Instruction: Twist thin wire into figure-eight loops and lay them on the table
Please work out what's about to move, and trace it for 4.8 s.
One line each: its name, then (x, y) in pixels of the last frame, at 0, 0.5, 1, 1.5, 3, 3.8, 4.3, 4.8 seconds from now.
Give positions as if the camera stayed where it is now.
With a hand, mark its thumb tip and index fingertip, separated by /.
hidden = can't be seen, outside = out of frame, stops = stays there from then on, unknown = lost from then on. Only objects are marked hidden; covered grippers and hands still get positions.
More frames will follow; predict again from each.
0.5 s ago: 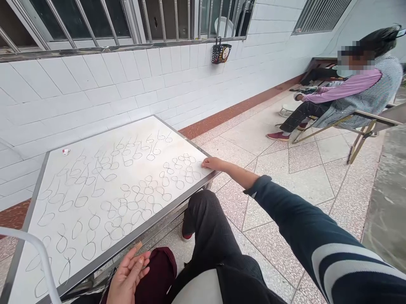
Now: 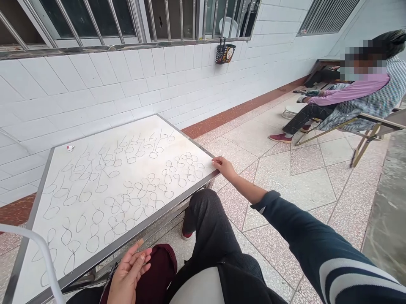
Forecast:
thin wire piece: (212, 163) (207, 170) (207, 170) (208, 170) hidden hidden hidden hidden
left hand: (144, 253)/(140, 241) (144, 252)/(141, 242) (147, 253)/(144, 241) (147, 253)/(145, 242) (151, 244)/(145, 230) (154, 246)/(146, 231) (146, 243)/(139, 232) (146, 244)/(138, 232)
right hand: (213, 163)/(211, 162) (205, 171)/(207, 166) (205, 172)/(209, 167) (207, 170)/(210, 167) (158, 248)/(157, 241) (159, 242)/(161, 245) (154, 257)/(155, 251) (150, 256)/(152, 255)

